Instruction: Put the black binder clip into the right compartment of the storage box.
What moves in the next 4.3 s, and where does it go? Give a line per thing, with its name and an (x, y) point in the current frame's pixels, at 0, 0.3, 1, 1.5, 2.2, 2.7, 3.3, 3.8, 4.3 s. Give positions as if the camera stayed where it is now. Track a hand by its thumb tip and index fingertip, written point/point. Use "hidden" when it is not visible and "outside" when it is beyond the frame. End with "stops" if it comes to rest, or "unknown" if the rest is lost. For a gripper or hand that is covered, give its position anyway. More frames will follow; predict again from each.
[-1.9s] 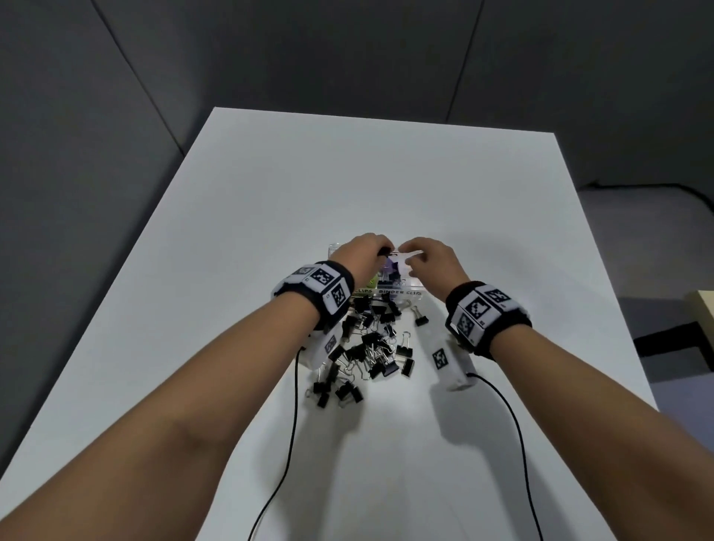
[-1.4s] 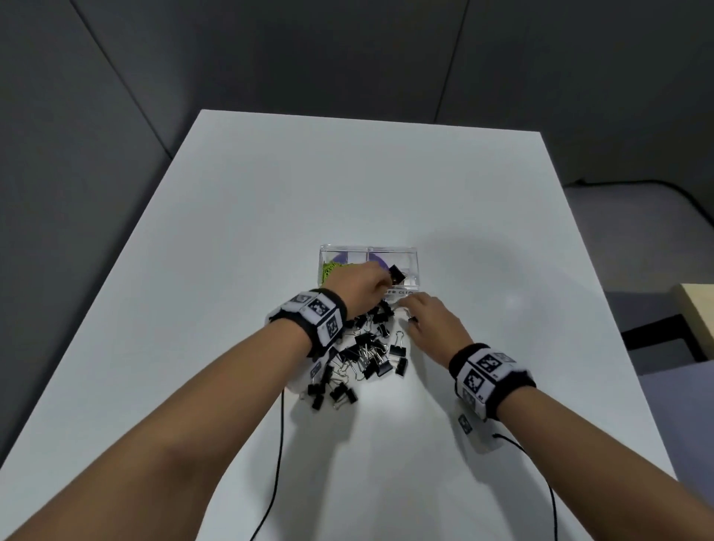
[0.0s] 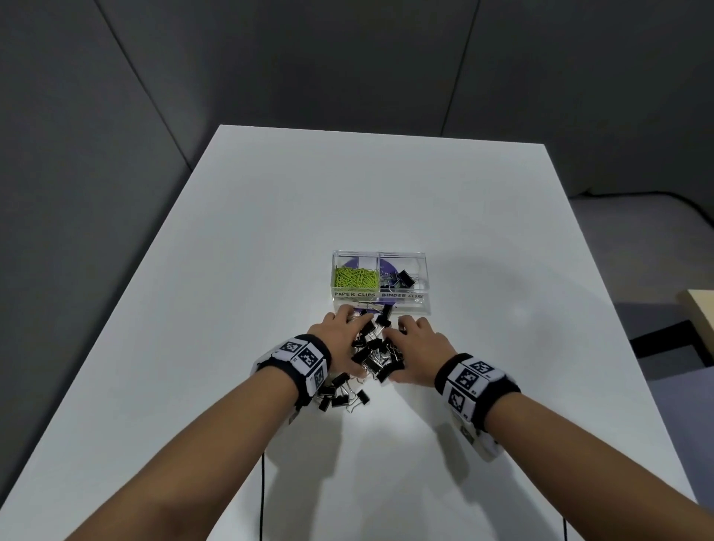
bunch of black binder clips: (392, 355) (395, 347) (403, 339) (416, 262) hidden hidden hidden hidden hidden
bunch of black binder clips: (361, 346) (361, 341) (352, 328) (369, 282) hidden hidden hidden hidden hidden
left hand: (364, 374)/(371, 311) (363, 372)/(362, 333) (351, 332)/(359, 331) (374, 283)/(363, 293) (415, 272)/(423, 256) (363, 321)/(387, 301) (373, 359)/(391, 314) (373, 360)/(377, 334) (363, 339)/(372, 337)
right hand: (386, 374)/(386, 330) (395, 354)/(390, 335) (406, 343)/(397, 332) (415, 271)/(404, 255) (431, 331)/(426, 320) (432, 357)/(431, 347) (398, 365)/(407, 318) (391, 359)/(397, 334) (399, 351)/(400, 332)

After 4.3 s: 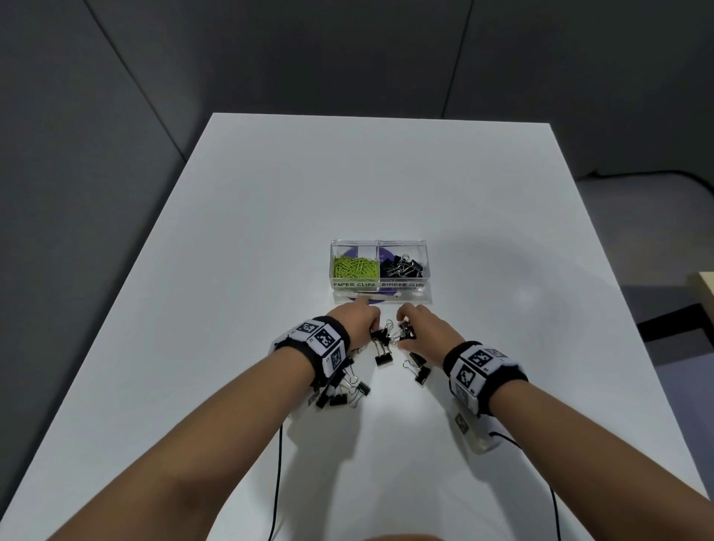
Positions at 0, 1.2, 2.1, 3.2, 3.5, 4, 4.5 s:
bunch of black binder clips: (406, 331) (415, 263) hidden hidden hidden hidden hidden
bunch of black binder clips: hidden hidden (395, 347) (383, 341) (386, 339) (390, 328) (407, 246)
bunch of black binder clips: hidden hidden (338, 372) (349, 345) (339, 340) (337, 336) (367, 268)
left hand: (362, 331)/(371, 329) (371, 264)/(379, 268) (341, 391)/(347, 339) (343, 356)/(339, 344) (329, 339)/(342, 338) (339, 340)/(340, 333) (370, 270)/(378, 265)
right hand: (398, 343)/(399, 323) (416, 264)/(413, 255) (388, 383)/(400, 312) (375, 356)/(390, 325) (380, 352)/(390, 321) (393, 334)/(389, 321) (411, 252)/(408, 242)

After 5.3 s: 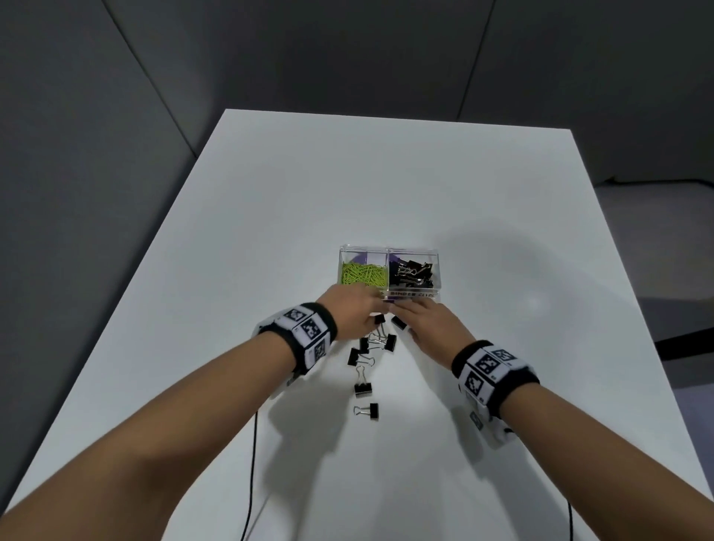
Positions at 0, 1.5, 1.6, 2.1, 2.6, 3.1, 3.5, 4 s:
black binder clip: (389, 342) (389, 342) (389, 342) (389, 342) (381, 344) (398, 348) (389, 371) (405, 365)
black binder clip: (398, 322) (398, 319) (392, 317) (381, 314) (392, 334) hidden hidden hidden
left hand: (379, 313)/(390, 306) (354, 360)/(353, 336) (352, 360)/(352, 343) (345, 347)/(349, 345) (360, 409)/(374, 366) (363, 399)/(355, 380) (354, 372)/(359, 366) (333, 343)/(346, 343)
right hand: (417, 342)/(397, 319) (386, 317)/(379, 303) (379, 316)/(379, 313) (378, 328)/(382, 317) (382, 346)/(384, 340) (388, 359)/(393, 353) (371, 393)/(383, 383) (400, 376)/(400, 374)

